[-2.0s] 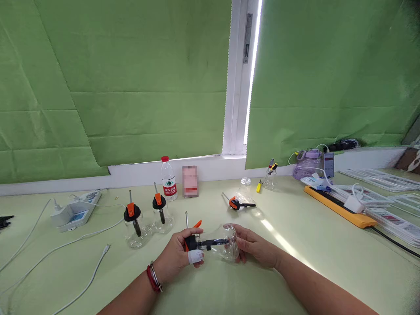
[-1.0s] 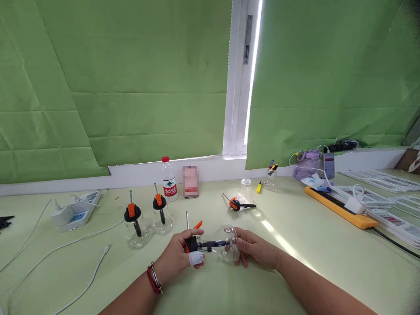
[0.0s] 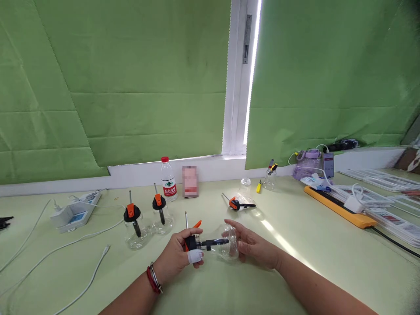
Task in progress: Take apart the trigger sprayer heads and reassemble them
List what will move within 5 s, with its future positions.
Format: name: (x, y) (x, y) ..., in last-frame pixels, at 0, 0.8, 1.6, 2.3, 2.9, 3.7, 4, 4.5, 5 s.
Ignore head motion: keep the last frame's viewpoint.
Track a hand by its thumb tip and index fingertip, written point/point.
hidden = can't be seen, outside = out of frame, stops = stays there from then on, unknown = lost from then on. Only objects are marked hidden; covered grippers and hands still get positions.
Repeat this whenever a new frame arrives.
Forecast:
right hand: (237, 243)/(224, 222) (235, 237)/(223, 234) (238, 247)/(224, 225) (237, 241)/(223, 226) (239, 249)/(226, 219) stops

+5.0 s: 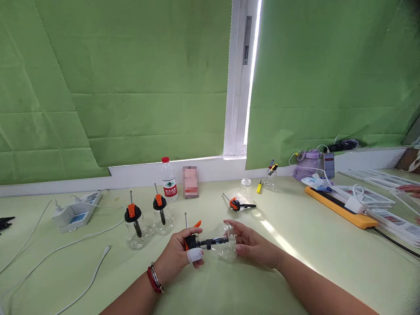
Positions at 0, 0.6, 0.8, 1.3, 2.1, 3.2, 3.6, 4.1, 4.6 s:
black and orange trigger sprayer head: (192, 242) (192, 242) (192, 243) (193, 244) (182, 224) (178, 208) stops
clear plastic sprayer bottle: (222, 242) (222, 243) (222, 244) (223, 245) (195, 235) (182, 229) stops
black and orange trigger sprayer head: (237, 205) (237, 205) (237, 205) (237, 205) (237, 205) (228, 210) (211, 238) (212, 246) (214, 252)
left hand: (206, 252)/(204, 231) (206, 253)/(204, 231) (206, 254)/(204, 231) (207, 260)/(205, 233) (189, 232)/(172, 209) (180, 219)/(178, 205) (188, 231)/(189, 214) (205, 265)/(212, 235) (214, 275)/(216, 245)
right hand: (237, 248)/(225, 222) (235, 245)/(224, 224) (234, 242)/(222, 227) (233, 238)/(223, 230) (226, 258)/(217, 234) (236, 217)/(229, 212) (222, 244)/(213, 241) (240, 199)/(254, 189) (238, 204)/(246, 191)

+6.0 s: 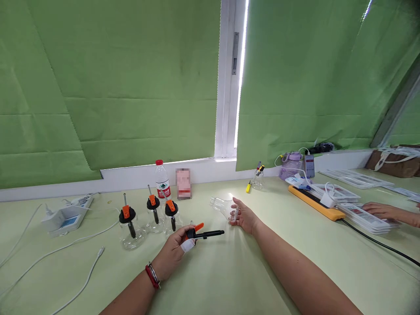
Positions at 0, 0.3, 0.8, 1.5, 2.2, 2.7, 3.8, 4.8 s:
black and orange trigger sprayer head: (195, 234) (193, 233) (193, 233) (196, 239) (195, 242) (194, 247) (191, 243) (191, 241)
clear plastic sprayer bottle: (225, 207) (237, 216) (236, 231) (223, 242) (223, 242) (223, 245) (219, 240) (218, 239)
left hand: (196, 238)/(198, 227) (193, 237)/(195, 226) (194, 240)/(196, 228) (201, 248)/(203, 232) (206, 253)/(203, 236) (208, 260)/(206, 239) (205, 257)/(204, 236) (203, 256)/(204, 235)
right hand: (233, 198)/(232, 206) (244, 203)/(241, 211) (239, 213)/(236, 221) (227, 224)/(224, 231) (227, 233)/(224, 230) (226, 238)/(221, 229) (233, 243)/(222, 223) (233, 250)/(222, 226)

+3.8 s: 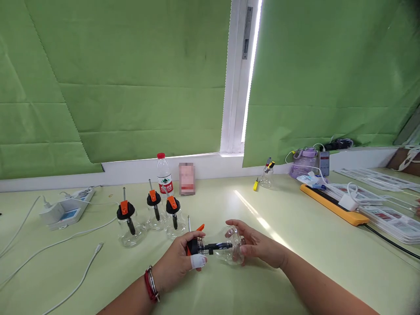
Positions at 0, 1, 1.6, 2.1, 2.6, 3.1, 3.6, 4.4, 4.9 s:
right hand: (240, 248)/(228, 224) (241, 255)/(228, 227) (241, 241)/(228, 225) (238, 229)/(230, 243) (235, 238)/(231, 241) (239, 250)/(227, 223) (235, 232)/(229, 244) (236, 229)/(227, 240) (239, 244)/(227, 226)

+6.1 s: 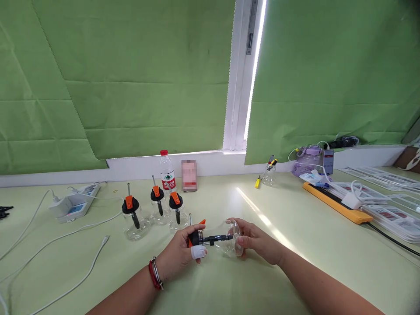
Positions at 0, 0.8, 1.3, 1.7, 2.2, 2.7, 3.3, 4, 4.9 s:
black and orange trigger sprayer head: (196, 238) (195, 237) (195, 236) (195, 238) (195, 237) (195, 238) (196, 242) (199, 241) (247, 200)
clear plastic sprayer bottle: (227, 238) (226, 237) (225, 236) (228, 238) (226, 237) (228, 240) (228, 242) (230, 241) (244, 220)
left hand: (209, 252)/(208, 227) (209, 247)/(207, 227) (208, 246)/(208, 227) (209, 252)/(208, 228) (207, 248)/(207, 227) (209, 252)/(208, 229) (209, 257)/(207, 230) (209, 257)/(208, 226) (184, 220)/(165, 202)
right hand: (237, 239)/(226, 224) (241, 244)/(230, 212) (238, 244)/(228, 218) (235, 227)/(228, 233) (240, 247)/(229, 217) (235, 228)/(230, 235) (234, 225)/(229, 238) (235, 227)/(225, 230) (244, 229)/(242, 218)

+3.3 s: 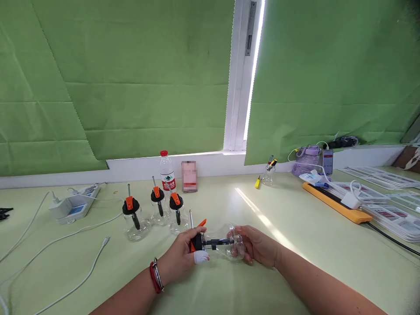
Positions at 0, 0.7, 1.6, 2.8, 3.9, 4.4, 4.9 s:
clear spray bottle with black and orange trigger head: (159, 207) (159, 207) (159, 207) (157, 206) (191, 207) (211, 207) (243, 202)
black and orange trigger sprayer head: (176, 202) (176, 202) (176, 201) (212, 192) (245, 179) stops
clear plastic sprayer bottle: (178, 222) (178, 222) (179, 221) (213, 208) (241, 196) stops
black and orange trigger sprayer head: (197, 242) (200, 242) (247, 201) (276, 188) stops
clear plastic sprayer bottle: (228, 242) (231, 242) (244, 220) (256, 207) stops
left hand: (209, 257)/(207, 231) (209, 258)/(209, 226) (184, 221)/(165, 202) (171, 214)/(151, 198) (186, 227)/(180, 203) (164, 214)/(146, 204) (149, 208)/(118, 204)
right hand: (235, 226)/(230, 239) (235, 227)/(225, 231) (245, 230)/(242, 218) (208, 229)/(203, 218) (212, 214)/(212, 196) (206, 212)/(213, 204) (237, 204)/(245, 198)

